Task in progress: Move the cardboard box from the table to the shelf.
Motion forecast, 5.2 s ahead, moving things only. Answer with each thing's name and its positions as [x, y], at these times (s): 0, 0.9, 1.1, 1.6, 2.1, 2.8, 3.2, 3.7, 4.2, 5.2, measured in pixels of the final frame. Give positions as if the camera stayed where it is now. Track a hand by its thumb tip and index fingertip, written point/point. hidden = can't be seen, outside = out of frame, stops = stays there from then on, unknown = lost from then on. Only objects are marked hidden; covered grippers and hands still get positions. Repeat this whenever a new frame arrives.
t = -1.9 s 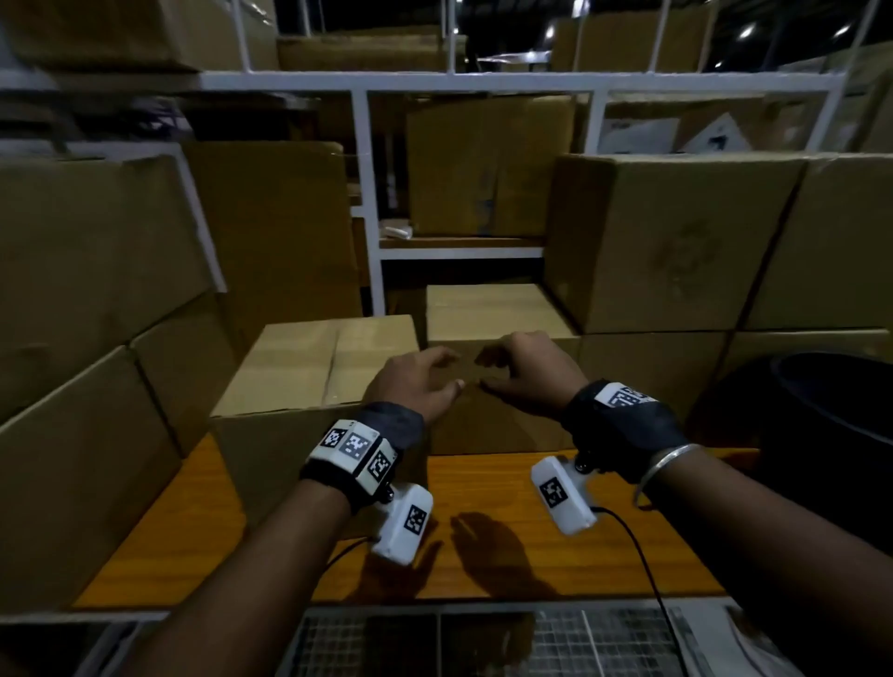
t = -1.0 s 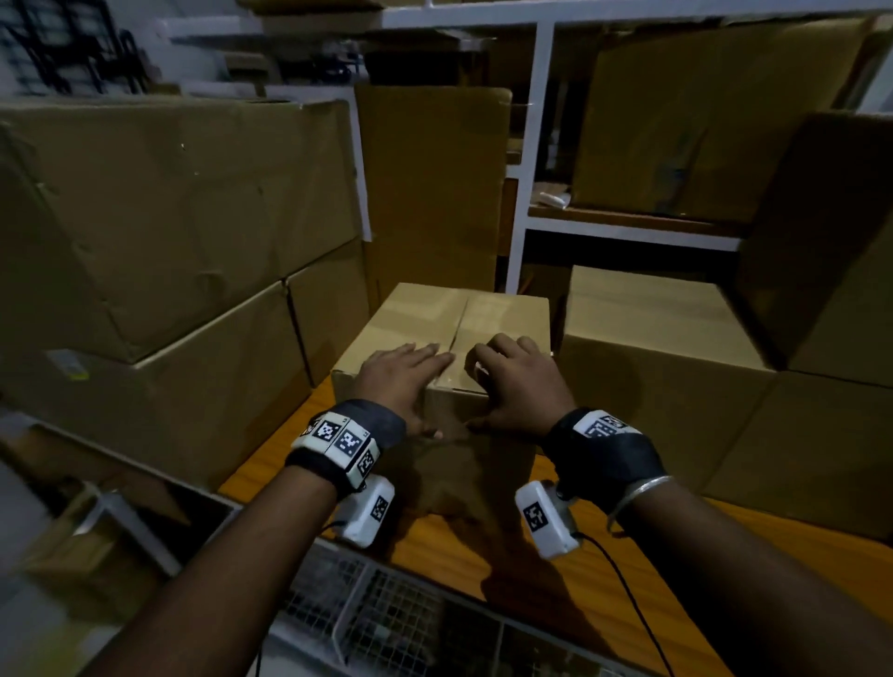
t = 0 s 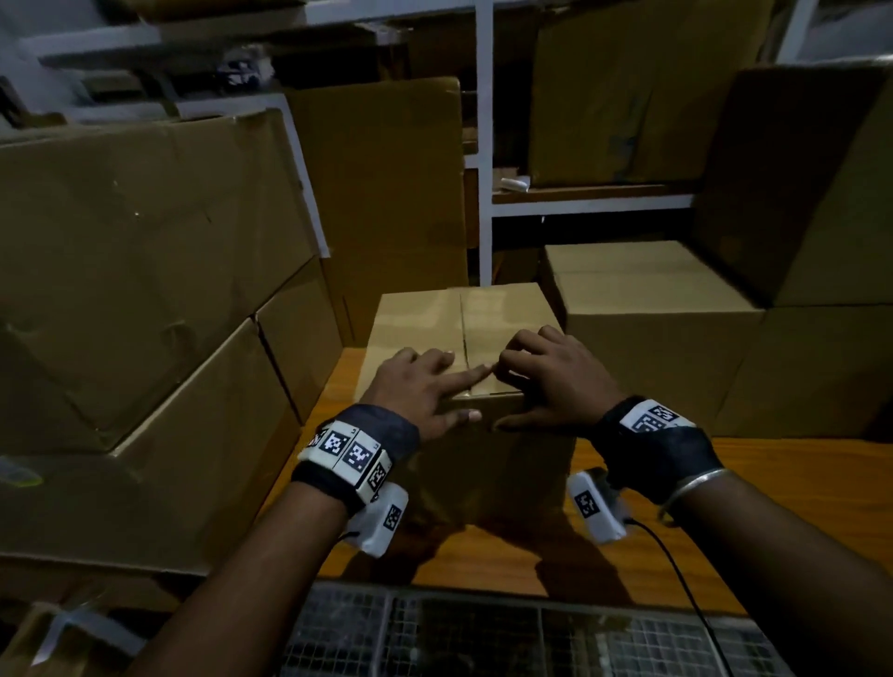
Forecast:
plain taped cardboard box: [467, 391] [442, 414] [446, 416] [452, 416] [447, 424] [425, 434] [421, 433] [387, 451] [393, 467] [387, 475]
left hand: [478, 405]/[486, 353] [462, 404]/[458, 366] [461, 402]/[459, 365] [462, 402]/[463, 364] [458, 407]/[456, 355] [398, 388]/[413, 384] [342, 384]/[383, 360] [360, 429]/[374, 384] [359, 429]/[346, 378] [354, 430]/[333, 368]
right hand: [495, 424]/[502, 375] [490, 417]/[489, 396] [491, 440]/[478, 425] [533, 482]/[497, 452] [487, 431]/[499, 369] [490, 424]/[494, 384] [365, 451]/[396, 414] [383, 477]/[415, 433] [490, 479]/[470, 424] [481, 469]/[507, 392]

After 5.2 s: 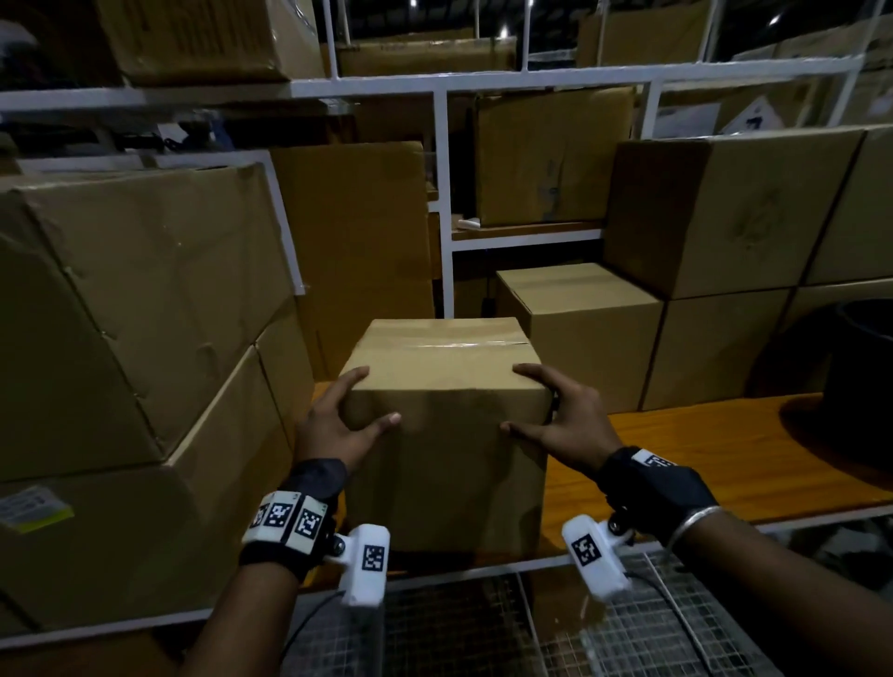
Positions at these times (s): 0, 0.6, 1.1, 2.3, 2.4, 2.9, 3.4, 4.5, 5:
plain taped cardboard box: [444, 433] [447, 316] [521, 255] [551, 259] [552, 256] [553, 252] [550, 250] [573, 232] [573, 232]
left hand: [394, 414]/[368, 365] [380, 275]/[353, 198] [491, 200]/[474, 136] [553, 280]/[522, 241] [553, 288]/[525, 260] [545, 289]/[524, 304] [545, 286]/[521, 290] [546, 264]/[543, 251] [450, 274]/[456, 271]
right hand: [507, 426]/[516, 366] [530, 263]/[538, 200] [628, 184]/[630, 125] [670, 186]/[679, 140] [670, 185]/[681, 138] [668, 198]/[685, 131] [664, 251]/[678, 150] [630, 258]/[627, 233] [514, 279]/[493, 271]

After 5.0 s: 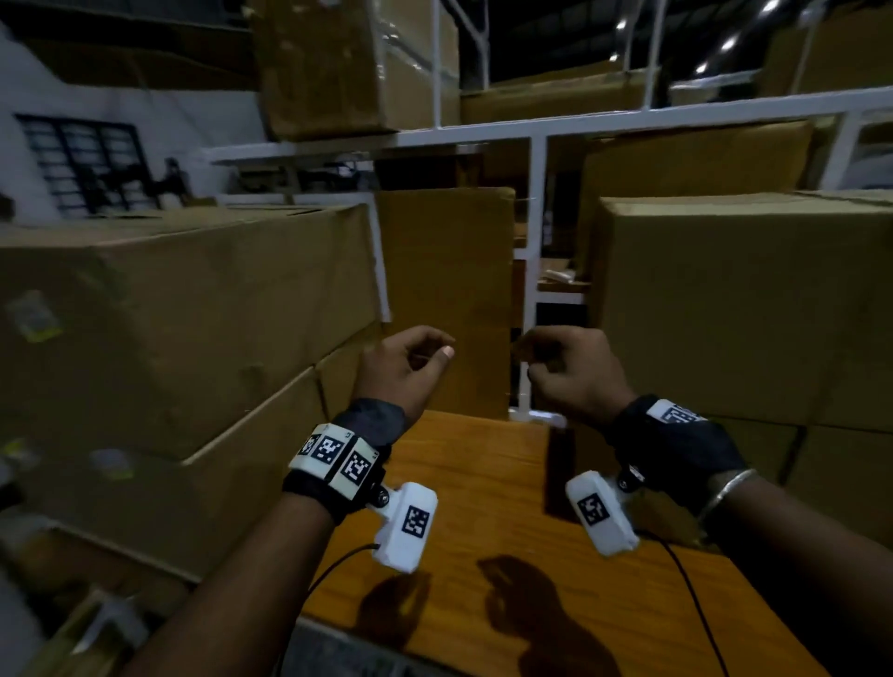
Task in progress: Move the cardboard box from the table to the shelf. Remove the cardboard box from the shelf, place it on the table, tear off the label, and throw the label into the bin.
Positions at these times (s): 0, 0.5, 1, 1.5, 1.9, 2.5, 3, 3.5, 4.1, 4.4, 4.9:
cardboard box that came with a label: [147, 335] [147, 335] [110, 341] [109, 338] [128, 375] [390, 416] [478, 503] [477, 503] [474, 492] stops
white and yellow barcode label: [35, 315] [35, 315] [35, 315] [48, 314] [77, 325] [359, 396] [458, 515] [458, 544] [452, 539] stops
left hand: [443, 348]/[451, 346] [72, 272]/[75, 263] [31, 321]/outside [44, 326]/outside [59, 331]/outside [325, 395]/[220, 299] [414, 516]/[369, 418] [413, 542]/[391, 459] [446, 531]/[476, 446] [436, 537]/[475, 446] [433, 537]/[471, 445]
right hand: [524, 364]/[506, 349] [183, 324]/[202, 259] [44, 302]/[83, 227] [114, 289]/[129, 246] [178, 287]/[196, 238] [477, 365]/[512, 298] [555, 489]/[578, 438] [541, 528]/[561, 484] [481, 549]/[495, 466] [484, 547]/[497, 465] [523, 513]/[548, 498]

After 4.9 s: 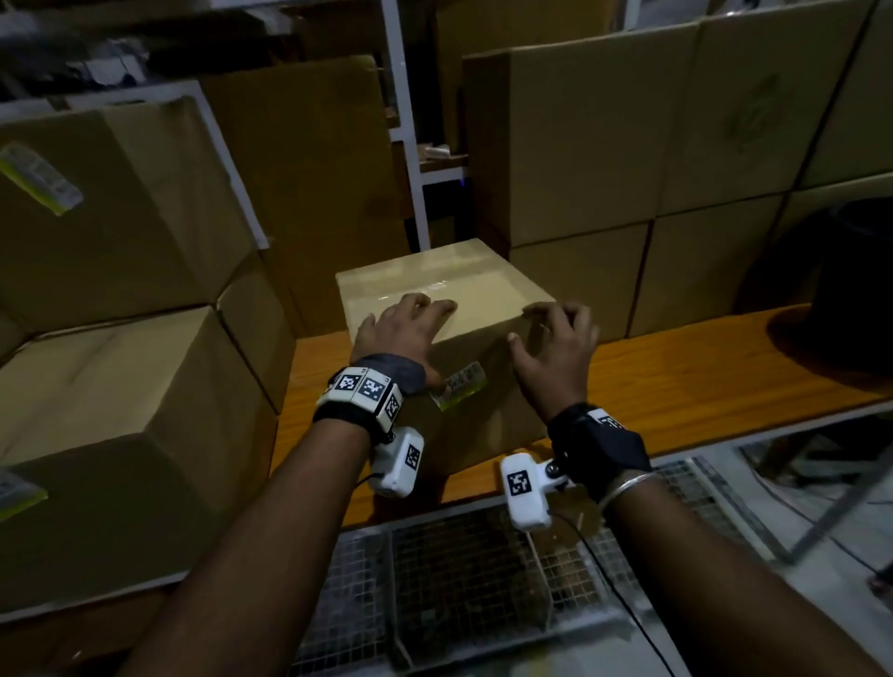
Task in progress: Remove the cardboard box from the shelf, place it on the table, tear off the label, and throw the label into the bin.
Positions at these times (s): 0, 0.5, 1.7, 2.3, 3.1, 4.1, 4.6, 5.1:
right hand: [513, 337]/[527, 317] [501, 380]/[501, 381] [481, 372]/[488, 361] [476, 365]/[478, 369] [480, 380]/[486, 380] [465, 387]/[467, 376] [463, 388]/[466, 385] [462, 399]/[471, 381]

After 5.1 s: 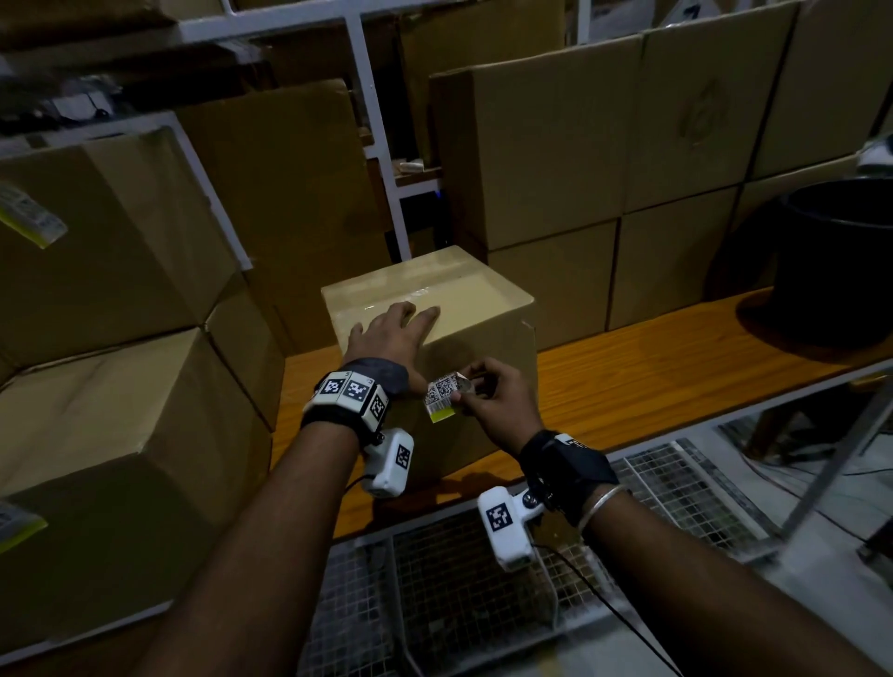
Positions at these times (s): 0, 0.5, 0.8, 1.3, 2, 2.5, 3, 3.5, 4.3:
white and yellow barcode label: [444, 396] [461, 379] [475, 354] [493, 348] [504, 314] [640, 247] [746, 208] [837, 187] hidden
left hand: [431, 393]/[433, 307] [435, 347]/[428, 301] [452, 322]/[453, 294] [490, 335]/[480, 297] [494, 306]/[483, 291] [635, 250]/[634, 227] [737, 214]/[729, 207] [829, 198]/[818, 190] [811, 219]/[795, 209]
right hand: [452, 397]/[459, 380] [477, 365]/[476, 360] [489, 336]/[485, 331] [495, 314]/[485, 302] [519, 304]/[525, 294] [648, 257]/[647, 237] [759, 201]/[762, 195] [855, 168]/[855, 168] [857, 195]/[863, 181]

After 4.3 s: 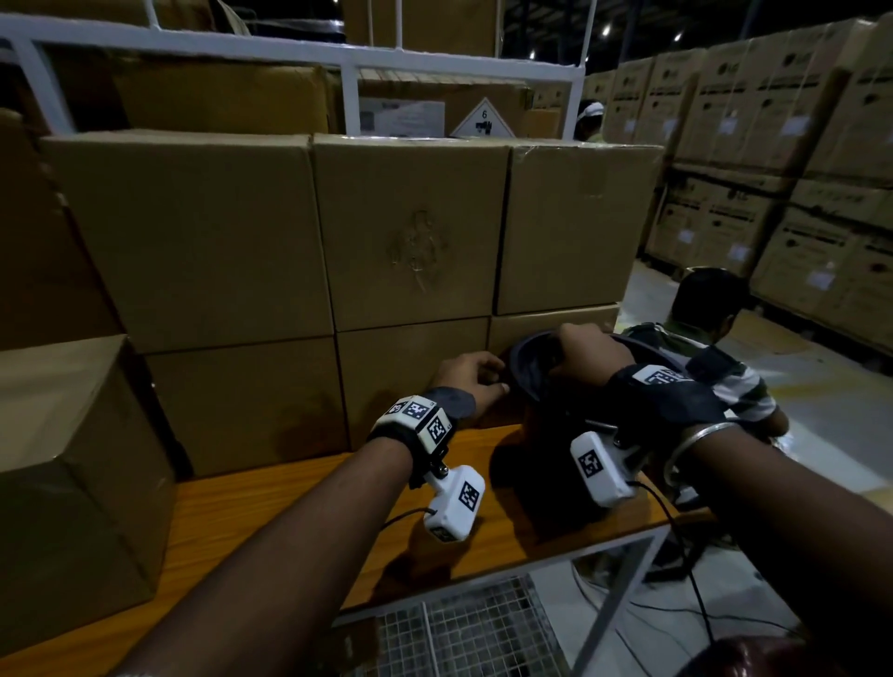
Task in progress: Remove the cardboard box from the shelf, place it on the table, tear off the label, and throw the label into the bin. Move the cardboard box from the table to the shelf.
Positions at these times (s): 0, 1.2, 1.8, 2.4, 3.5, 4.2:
cardboard box that came with a label: [70, 482] [33, 486] [58, 482] [41, 484] [68, 476] [21, 508]
left hand: [503, 384]/[499, 367] outside outside outside outside outside
right hand: [546, 368]/[560, 352] outside outside outside outside outside

